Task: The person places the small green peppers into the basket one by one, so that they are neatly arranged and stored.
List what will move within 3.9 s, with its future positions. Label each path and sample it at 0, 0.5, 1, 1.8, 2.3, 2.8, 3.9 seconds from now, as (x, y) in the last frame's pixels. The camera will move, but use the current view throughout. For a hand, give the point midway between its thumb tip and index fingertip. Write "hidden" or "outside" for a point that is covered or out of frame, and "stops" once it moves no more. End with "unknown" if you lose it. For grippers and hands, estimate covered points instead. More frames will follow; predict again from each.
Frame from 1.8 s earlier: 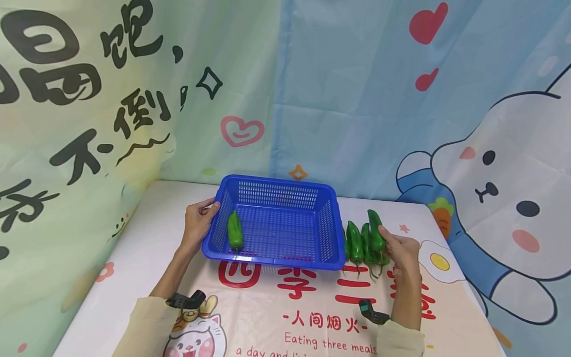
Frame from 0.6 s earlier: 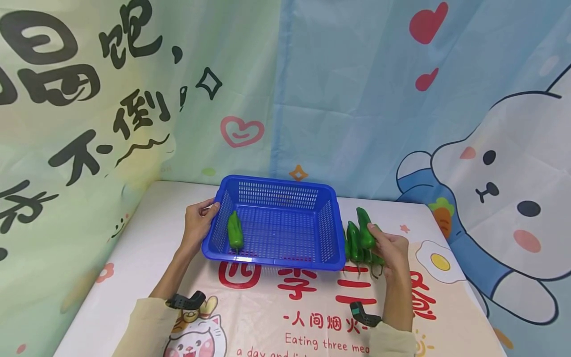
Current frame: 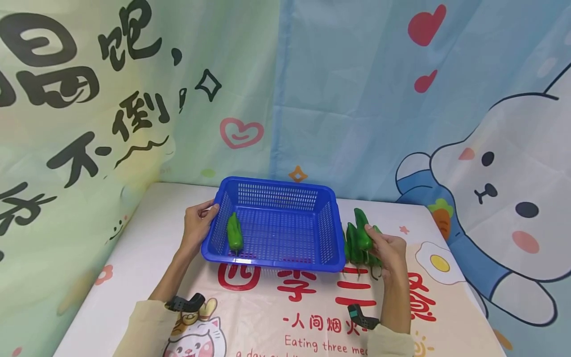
dark green pepper: (363, 229) (361, 228) (359, 228) (353, 226) (348, 223) (343, 221) (330, 218)
right hand: (372, 229) (371, 229) (367, 228) (364, 225) (359, 222) (354, 221) (341, 216)

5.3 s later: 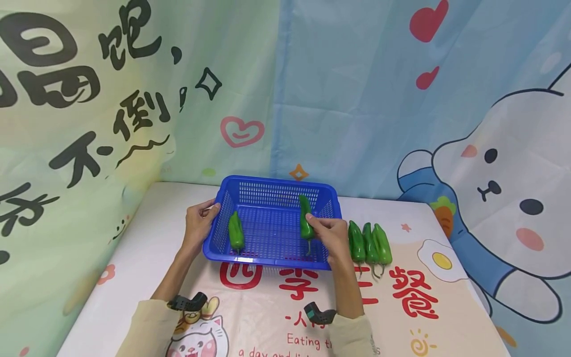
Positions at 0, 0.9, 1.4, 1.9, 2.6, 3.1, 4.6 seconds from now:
dark green pepper: (306, 218) (286, 223) (274, 225) (264, 225) (252, 229) (245, 229) (246, 229)
right hand: (316, 217) (294, 222) (283, 223) (272, 221) (261, 222) (255, 221) (286, 217)

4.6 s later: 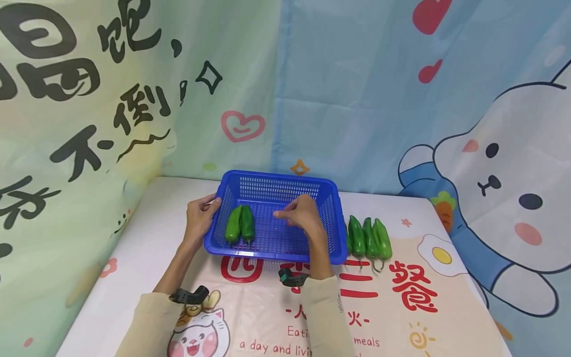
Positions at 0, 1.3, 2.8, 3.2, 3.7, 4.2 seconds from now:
right hand: (286, 212) (343, 212) (402, 239) (399, 241) (390, 238) (389, 237)

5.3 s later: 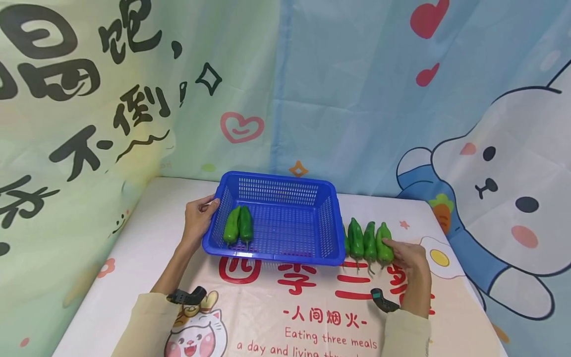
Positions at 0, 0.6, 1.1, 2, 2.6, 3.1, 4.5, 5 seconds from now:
light green pepper: (385, 244) (385, 242) (381, 238) (371, 233) (362, 232) (359, 230) (345, 222) (340, 220)
right hand: (392, 240) (394, 238) (391, 233) (379, 228) (370, 227) (367, 224) (354, 217) (349, 216)

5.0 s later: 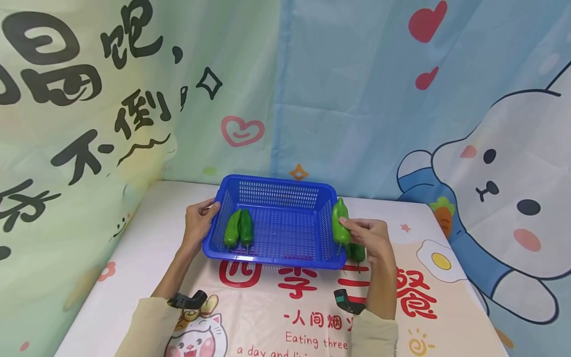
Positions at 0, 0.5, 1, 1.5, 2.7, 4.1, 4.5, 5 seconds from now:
light green pepper: (341, 223) (338, 222) (333, 222) (326, 221) (306, 221) (281, 224) (277, 225) (272, 225)
right hand: (350, 218) (346, 218) (342, 218) (335, 217) (316, 217) (290, 222) (286, 223) (282, 223)

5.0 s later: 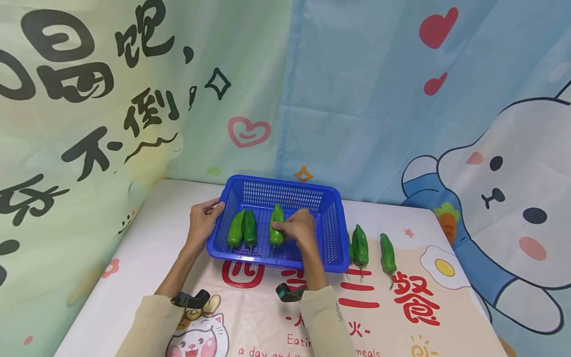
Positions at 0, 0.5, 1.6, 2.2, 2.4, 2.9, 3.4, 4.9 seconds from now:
light green pepper: (277, 226) (271, 227) (263, 230) stops
right hand: (286, 224) (281, 223) (270, 223) (273, 222) (275, 222) (286, 220) (299, 221) (337, 217)

